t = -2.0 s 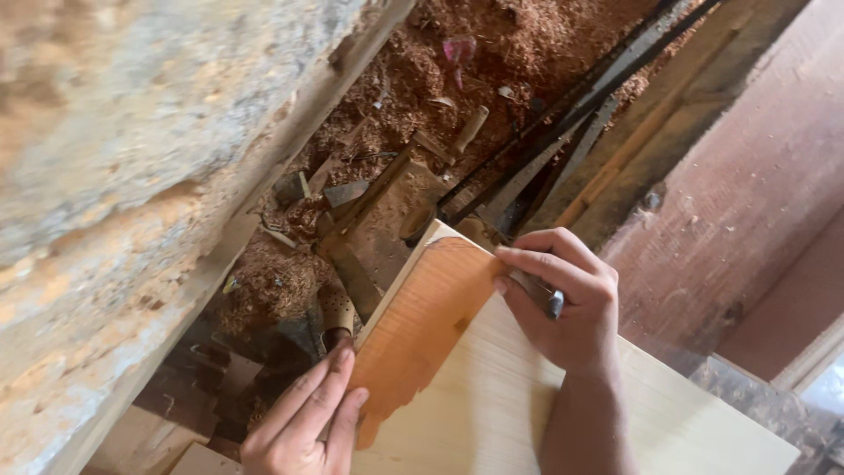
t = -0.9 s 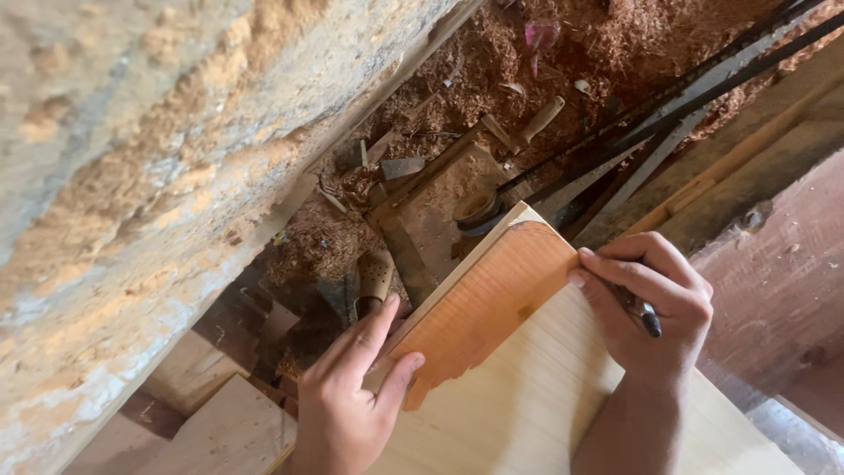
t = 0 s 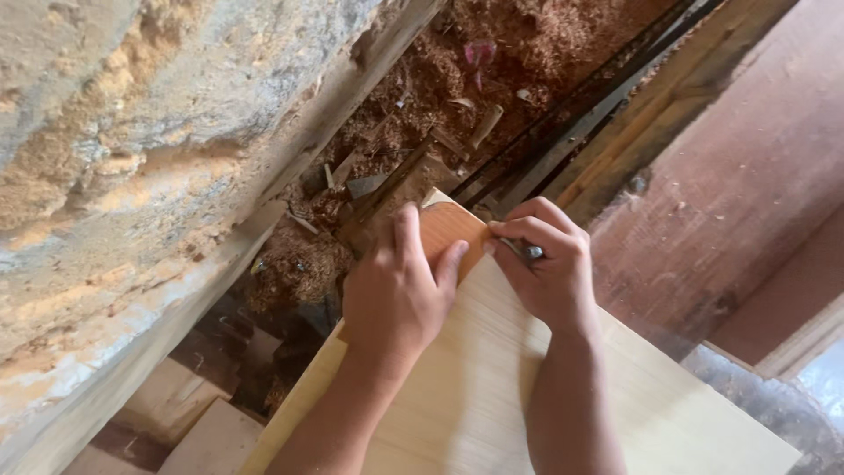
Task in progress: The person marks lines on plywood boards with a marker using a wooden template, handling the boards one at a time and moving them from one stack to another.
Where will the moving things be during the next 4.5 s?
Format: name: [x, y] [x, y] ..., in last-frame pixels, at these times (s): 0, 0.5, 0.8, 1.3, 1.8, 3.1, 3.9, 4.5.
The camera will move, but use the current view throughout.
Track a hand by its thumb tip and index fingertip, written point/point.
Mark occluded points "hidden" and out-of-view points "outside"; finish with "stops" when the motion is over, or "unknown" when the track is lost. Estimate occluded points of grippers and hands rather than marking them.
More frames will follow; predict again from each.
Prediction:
orange-brown wooden template: [443, 240] [443, 243] [441, 247] [442, 245] [388, 331] outside outside outside
black-capped marker pen: [525, 248] [544, 194] [511, 167] [539, 160] [720, 465] outside outside outside
pale plywood board with handle slot: [488, 396] [488, 396] [488, 396] [488, 396] [534, 424] outside outside outside
left hand: [460, 244]/[407, 203] [452, 251]/[402, 210] [455, 250]/[405, 210] [454, 246]/[406, 210] [398, 333]/[352, 289] outside/[759, 455] outside outside
right hand: [489, 242]/[496, 229] [483, 190]/[472, 192] [446, 195]/[446, 194] [517, 190]/[506, 201] [686, 448]/[677, 428] outside outside outside

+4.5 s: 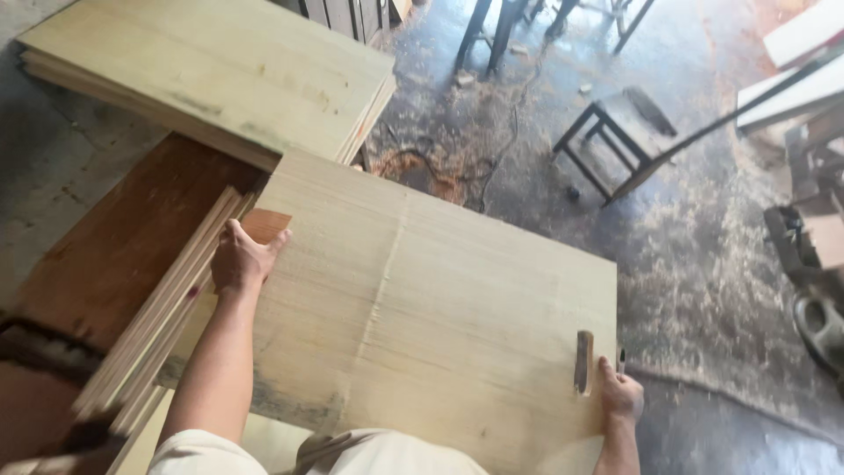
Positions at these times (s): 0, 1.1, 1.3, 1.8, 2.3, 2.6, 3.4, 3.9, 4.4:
orange-brown wooden template: [265, 228] [315, 133] [325, 184] [344, 268] [367, 410] outside outside outside outside
black-capped marker pen: [621, 362] [424, 121] [385, 105] [361, 104] [232, 330] [244, 335] outside hidden outside
pale plywood board with handle slot: [415, 317] [300, 48] [273, 54] [251, 47] [265, 100] stops
pale plywood board with handle slot: [264, 442] [264, 442] [264, 442] [264, 442] [253, 385] [261, 364] [275, 452] outside outside
left hand: [290, 235]/[236, 229] [333, 128]/[300, 137] [342, 175]/[309, 190] [355, 251]/[334, 284] [371, 390]/[361, 432] outside outside outside outside
right hand: [600, 355]/[604, 382] [414, 130]/[414, 140] [382, 117]/[390, 128] [349, 115]/[356, 128] [241, 323]/[211, 315] [255, 342]/[224, 321] outside outside outside

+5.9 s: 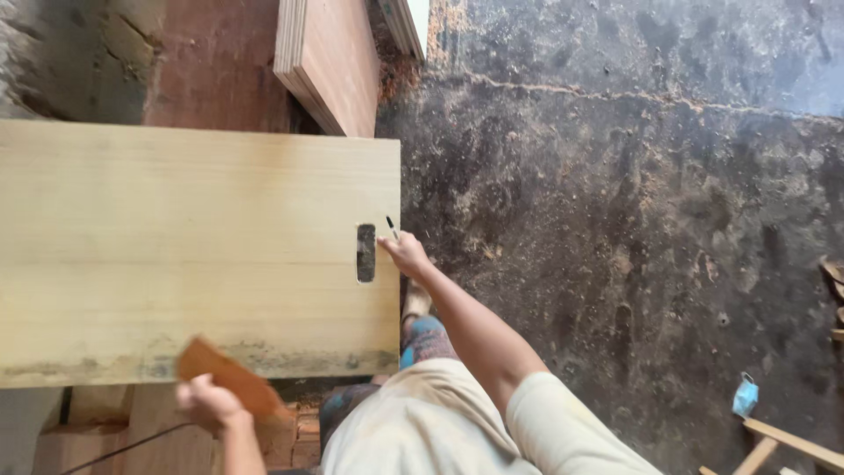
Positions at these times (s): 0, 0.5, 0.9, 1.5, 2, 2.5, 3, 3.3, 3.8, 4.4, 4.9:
orange-brown wooden template: [237, 383] [382, 273] [399, 230] [371, 194] [381, 169] [377, 174] stops
black-capped marker pen: [393, 230] [423, 266] [420, 244] [400, 201] [396, 215] [402, 237] stops
left hand: [205, 371]/[208, 374] [369, 263]/[369, 254] [371, 221]/[370, 212] [373, 187]/[366, 141] [387, 162]/[375, 132] [375, 158]/[370, 131] stops
right hand: [379, 239]/[387, 250] [403, 276]/[401, 276] [409, 242]/[411, 235] [372, 207]/[412, 181] [376, 213]/[404, 190] [388, 223]/[402, 210] stops

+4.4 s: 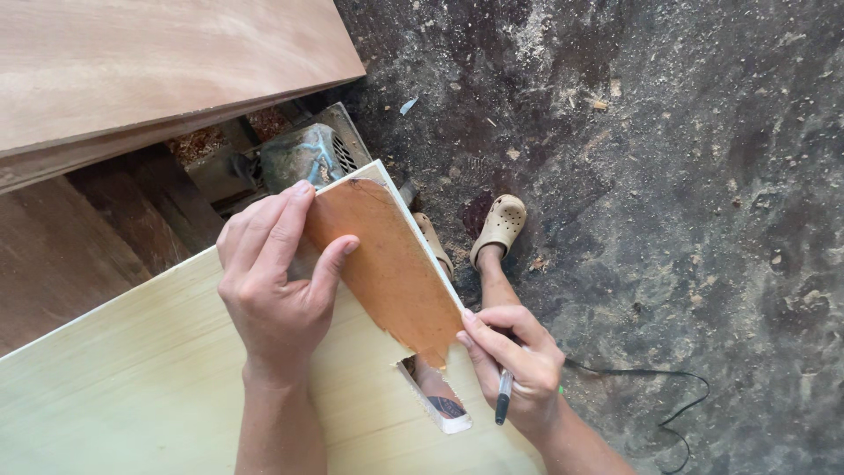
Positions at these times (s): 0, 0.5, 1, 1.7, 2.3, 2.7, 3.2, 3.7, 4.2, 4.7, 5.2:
black-capped marker pen: [504, 395] [505, 393] [506, 395] [507, 392] [634, 335] [529, 311] [511, 367] [508, 368] [510, 363] [512, 359] [554, 207]
left hand: [355, 238]/[306, 189] [361, 239]/[291, 192] [361, 238]/[292, 202] [362, 234]/[311, 193] [433, 297]/[329, 199] [432, 291]/[327, 194] [439, 296]/[328, 196] [439, 295]/[329, 196] [435, 292]/[323, 196] [427, 284]/[317, 189] [424, 291]/[309, 197]
right hand: [461, 330]/[465, 317] [464, 330]/[466, 316] [464, 327]/[466, 316] [465, 328]/[467, 318] [554, 276]/[514, 260] [484, 303]/[469, 274] [464, 326]/[460, 302] [464, 322]/[460, 302] unknown

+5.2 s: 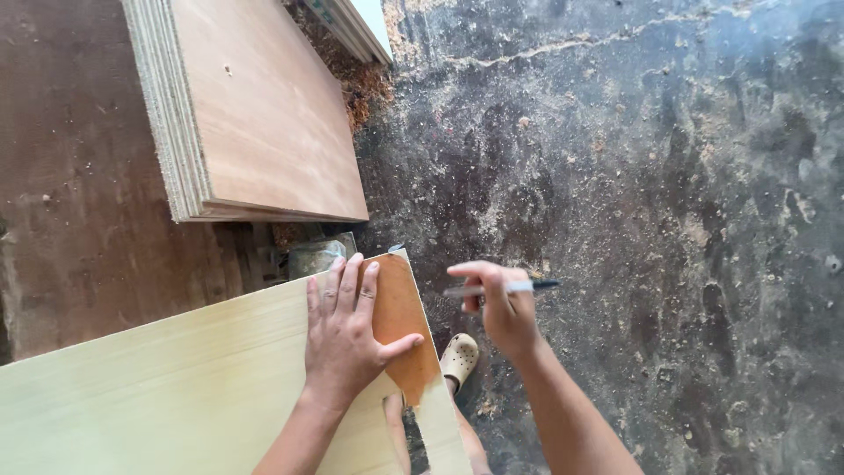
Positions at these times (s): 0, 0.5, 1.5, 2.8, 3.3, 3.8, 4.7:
orange-brown wooden template: [398, 325] [402, 322] [401, 325] outside outside outside outside
black-capped marker pen: [504, 288] [468, 229] [519, 333] outside outside outside outside
left hand: [420, 338]/[368, 262] [422, 343]/[373, 265] [423, 350]/[376, 272] outside outside stops
right hand: [478, 268]/[450, 268] [425, 245]/[424, 246] [487, 344]/[488, 348] outside outside outside outside

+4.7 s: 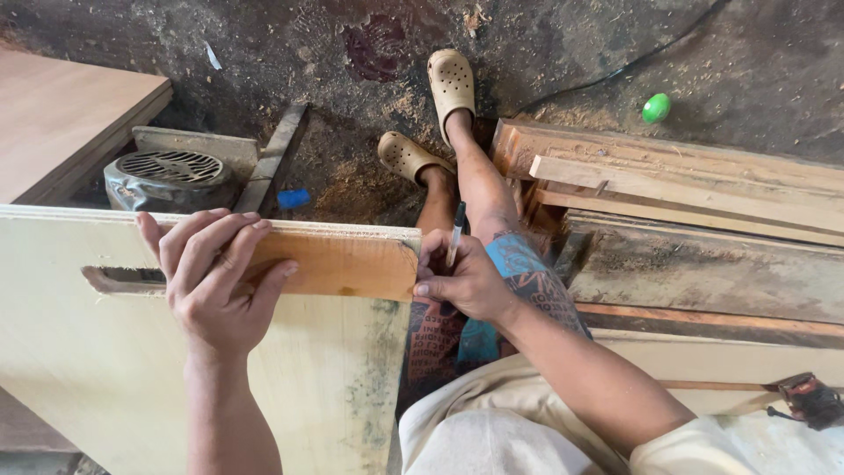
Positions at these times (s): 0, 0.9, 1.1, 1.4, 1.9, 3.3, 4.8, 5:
black-capped marker pen: [455, 235] [456, 236] [456, 235] [455, 234] [458, 240] [484, 296] [482, 295] [534, 316]
right hand: [416, 288]/[421, 266] [417, 286]/[423, 270] [417, 286]/[423, 271] [417, 287]/[423, 272] [420, 286]/[423, 270] [448, 270]/[437, 254] [446, 273]/[432, 262] [477, 292]/[464, 285]

